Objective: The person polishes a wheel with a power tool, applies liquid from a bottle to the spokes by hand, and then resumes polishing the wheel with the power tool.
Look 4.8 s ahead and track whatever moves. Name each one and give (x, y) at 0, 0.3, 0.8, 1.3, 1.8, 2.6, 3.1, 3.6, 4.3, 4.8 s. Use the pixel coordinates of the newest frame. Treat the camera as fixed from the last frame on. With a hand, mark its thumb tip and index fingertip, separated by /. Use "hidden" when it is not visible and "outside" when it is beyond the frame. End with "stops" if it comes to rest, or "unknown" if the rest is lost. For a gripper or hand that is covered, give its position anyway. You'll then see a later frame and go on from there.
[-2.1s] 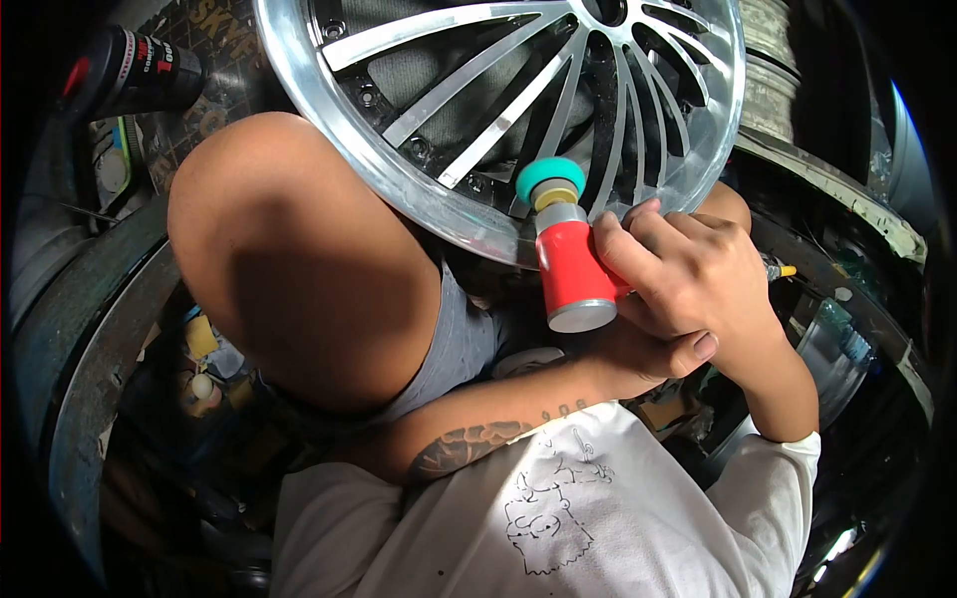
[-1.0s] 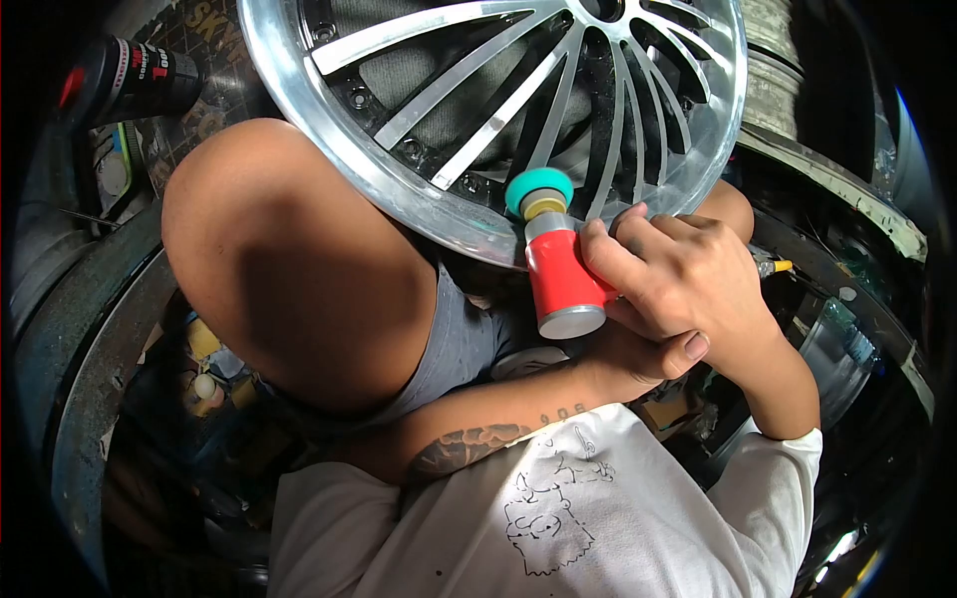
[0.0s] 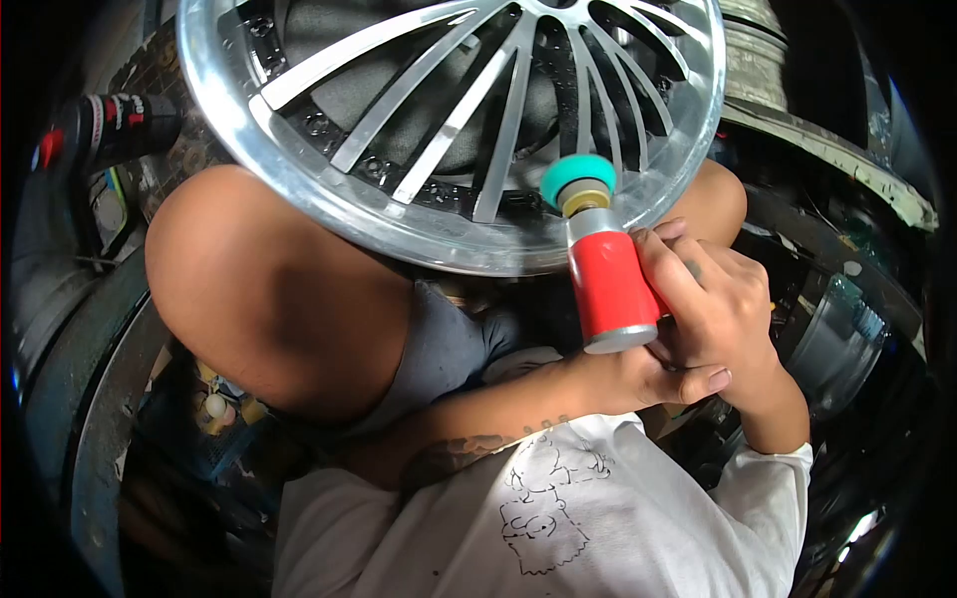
red air polisher with teal pad: (607, 274) (594, 249) (549, 222) (605, 248) (553, 278) (540, 272) (541, 270) (547, 277) (540, 267) (638, 248)
left hand: (729, 419)/(683, 221) (715, 350)/(697, 290) (689, 306)/(661, 235) (706, 344)/(690, 267) (675, 350)/(655, 230) (693, 346)/(677, 248) (697, 338)/(677, 250) (696, 337)/(684, 253) (696, 331)/(669, 239) (728, 366)/(706, 270)
right hand: (646, 311)/(642, 243) (611, 295)/(632, 241) (594, 257)/(609, 213) (618, 276)/(633, 230) (612, 280)/(592, 237) (601, 259)/(569, 228) (590, 266)/(565, 225) (598, 266)/(567, 228) (589, 261)/(568, 223) (647, 280)/(653, 218)

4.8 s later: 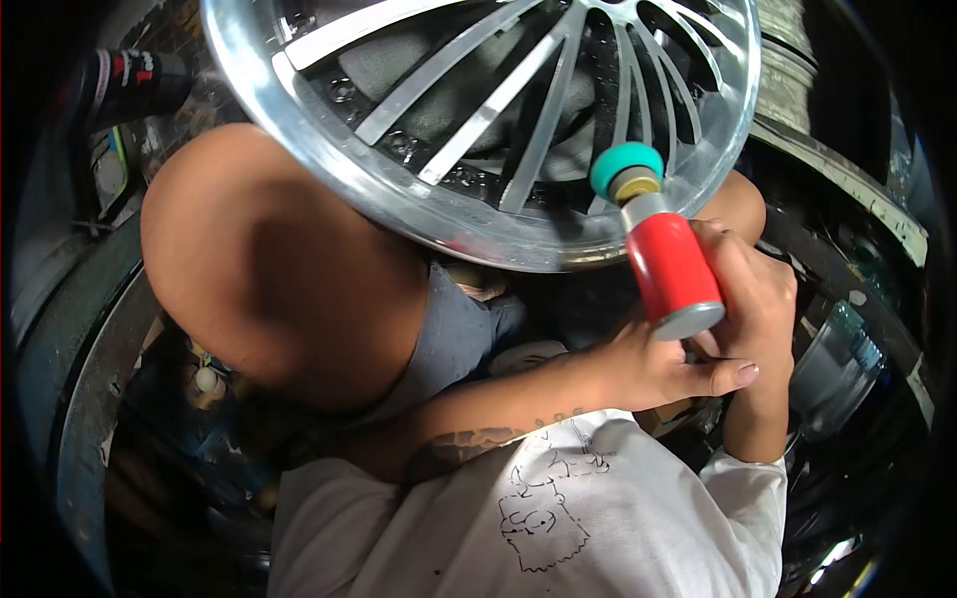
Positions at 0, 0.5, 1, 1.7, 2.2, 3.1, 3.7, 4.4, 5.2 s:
red air polisher with teal pad: (667, 257) (606, 237) (618, 195) (595, 208) (555, 170) (680, 158) (613, 366) (621, 354) (621, 354)
silver multi-spoke wheel: (508, 90) (508, 90) (508, 90) (508, 90) (508, 90) (508, 90) (508, 90) (646, 18) outside
left hand: (744, 385)/(727, 286) (717, 349)/(701, 283) (730, 327)/(722, 258) (702, 328)/(686, 293) (697, 293)/(680, 233) (751, 314)/(724, 225) (551, 353)/(529, 331) (666, 187)/(593, 133) unknown
right hand: (674, 291)/(689, 229) (637, 290)/(657, 243) (654, 248)/(682, 212) (650, 272)/(672, 234) (626, 224)/(647, 176) (695, 218)/(703, 169) (645, 406)/(655, 378) (747, 342)/(757, 296) (689, 43)/(663, 79)

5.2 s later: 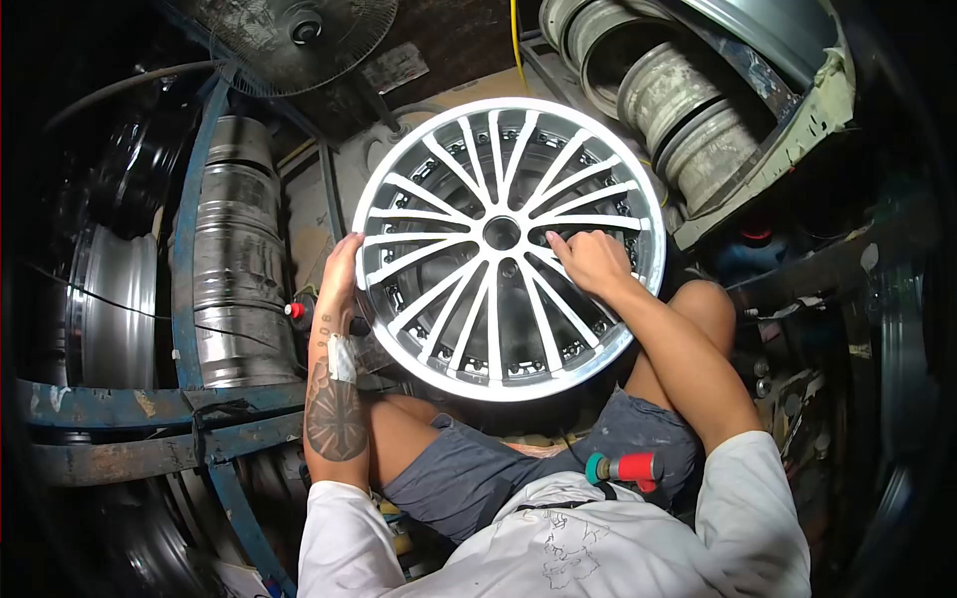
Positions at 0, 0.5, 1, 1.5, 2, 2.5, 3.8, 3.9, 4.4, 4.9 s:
black compound bottle with red cap: (304, 312) (304, 312) (356, 360) (279, 232) (386, 204) (395, 213) (352, 214) (357, 217) (380, 218) (382, 220)
left hand: (356, 235)/(366, 235) (304, 273)/(309, 269) (358, 334)/(355, 343) (306, 278)/(329, 243) (347, 207)/(393, 177) (338, 205)/(379, 179) (304, 203)/(335, 185) (305, 204)/(337, 181) (317, 195)/(337, 179) (317, 194)/(337, 182)
right hand: (550, 238)/(577, 261) (549, 220)/(570, 228) (544, 252)/(551, 237) (490, 280)/(472, 227) (488, 252)/(481, 218) (481, 254)/(475, 219) (542, 299)/(510, 279) (530, 314)/(501, 298) (512, 293)/(494, 274) (516, 317)/(497, 295)

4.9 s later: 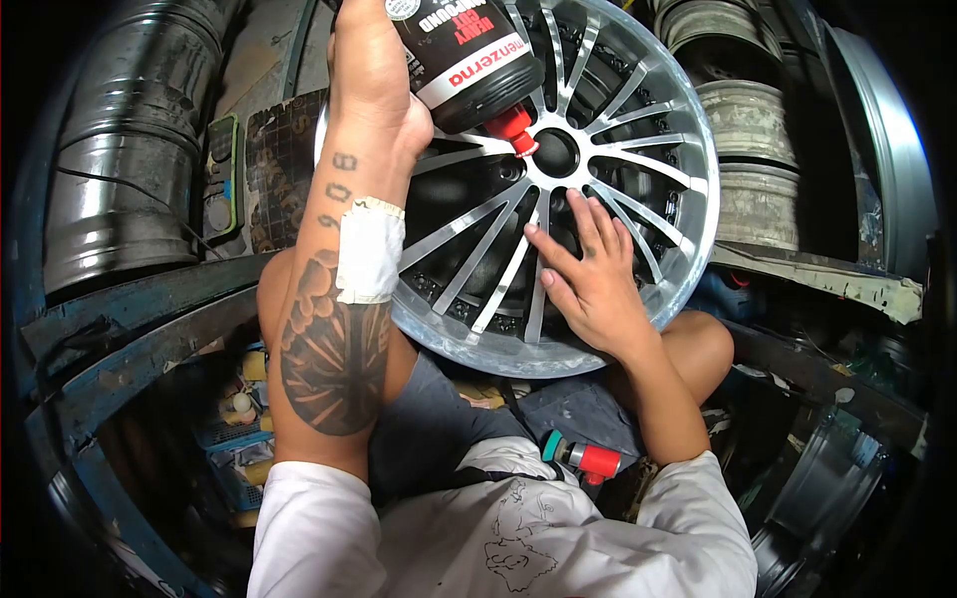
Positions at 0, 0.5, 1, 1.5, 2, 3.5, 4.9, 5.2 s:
black compound bottle with red cap: (461, 52) (463, 61) (460, 70) (510, 79) (509, 67) (507, 133) (251, 159) (250, 179)
left hand: outside outside outside outside outside outside (244, 127)/(252, 139) (240, 147)/(238, 141)
right hand: (548, 274)/(533, 233) (545, 261)/(534, 216) (538, 278)/(533, 225) (652, 255)/(566, 173) (671, 229)/(567, 180) (559, 251)/(556, 192) (541, 307)/(525, 266) (538, 312)/(521, 270)

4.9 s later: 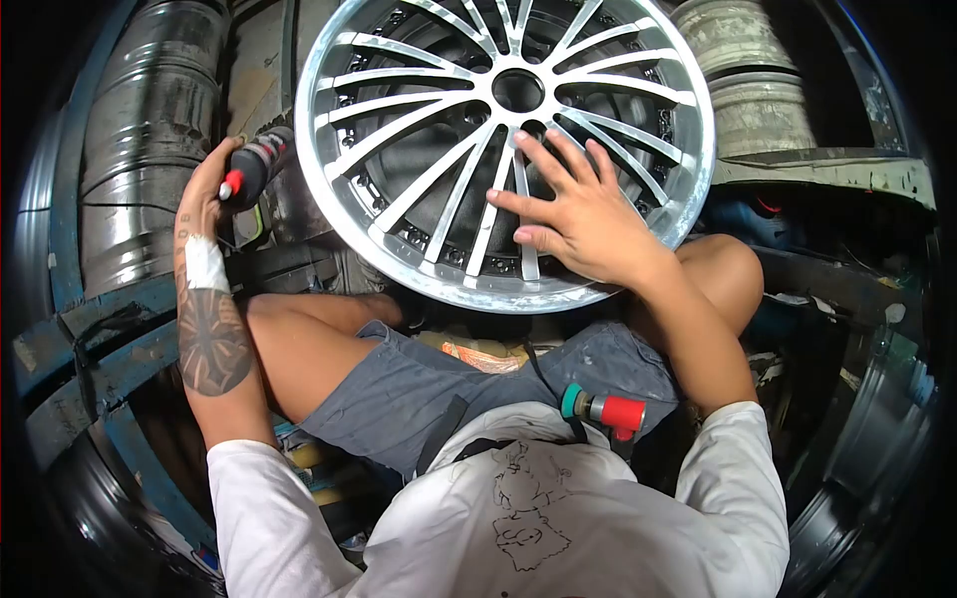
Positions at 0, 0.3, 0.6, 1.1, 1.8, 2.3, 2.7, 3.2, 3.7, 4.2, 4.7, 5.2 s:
red air polisher with teal pad: (615, 413) (615, 413) (615, 413) (615, 413) (615, 413) (615, 413) (615, 413) (615, 413) (615, 436) (714, 377) (557, 154) (519, 125)
left hand: (240, 139)/(251, 147) (243, 157)/(242, 153) (228, 128)/(223, 129) (132, 267)/(132, 236) (218, 430)/(181, 372) unknown
right hand: (521, 237)/(495, 198) (520, 242)/(493, 202) (524, 223)/(505, 179) (520, 235)/(507, 183) (570, 431)/(564, 416) (606, 402)/(623, 384) unknown

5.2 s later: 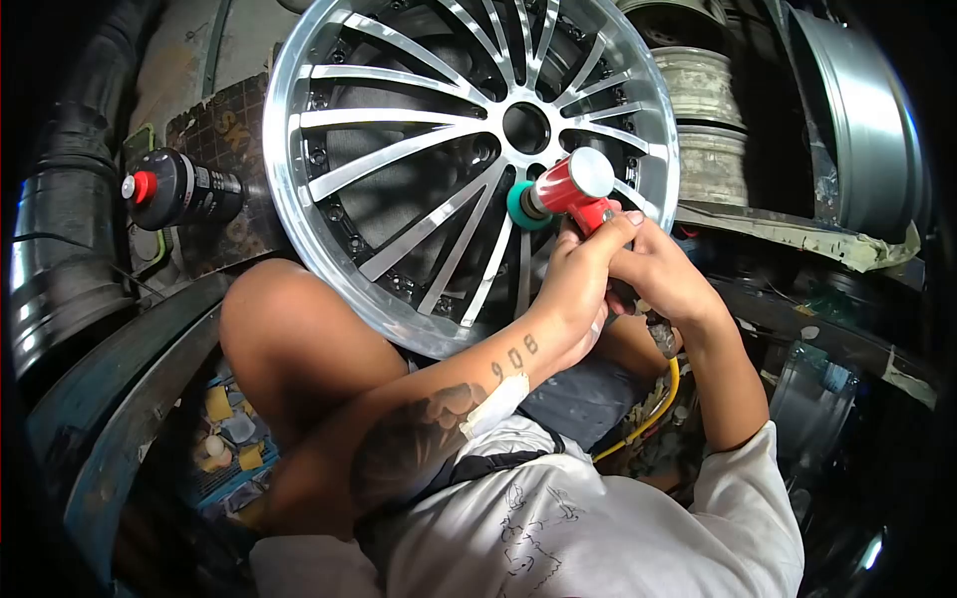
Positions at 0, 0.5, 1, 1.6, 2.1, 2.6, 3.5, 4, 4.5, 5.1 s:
red air polisher with teal pad: (565, 187) (567, 189) (567, 189) (571, 187) (573, 185) (568, 189) (572, 193) (570, 192) (569, 202) (572, 205)
left hand: (626, 205)/(620, 210) (623, 216)/(621, 220) (633, 208)/(624, 219) (631, 207)/(622, 220) (628, 211)/(619, 220) (627, 213)/(615, 221) (631, 211)/(620, 218) (614, 218)/(621, 234) (648, 226)/(643, 240) (626, 229)/(633, 251)
right hand: (585, 249)/(580, 259) (587, 255)/(576, 257) (584, 250)/(574, 254) (588, 247)/(574, 247) (588, 245)/(577, 250) (588, 252)/(576, 251) (587, 250)/(579, 258) (584, 261)/(583, 269) (586, 272)/(596, 297) (585, 269)/(587, 290)

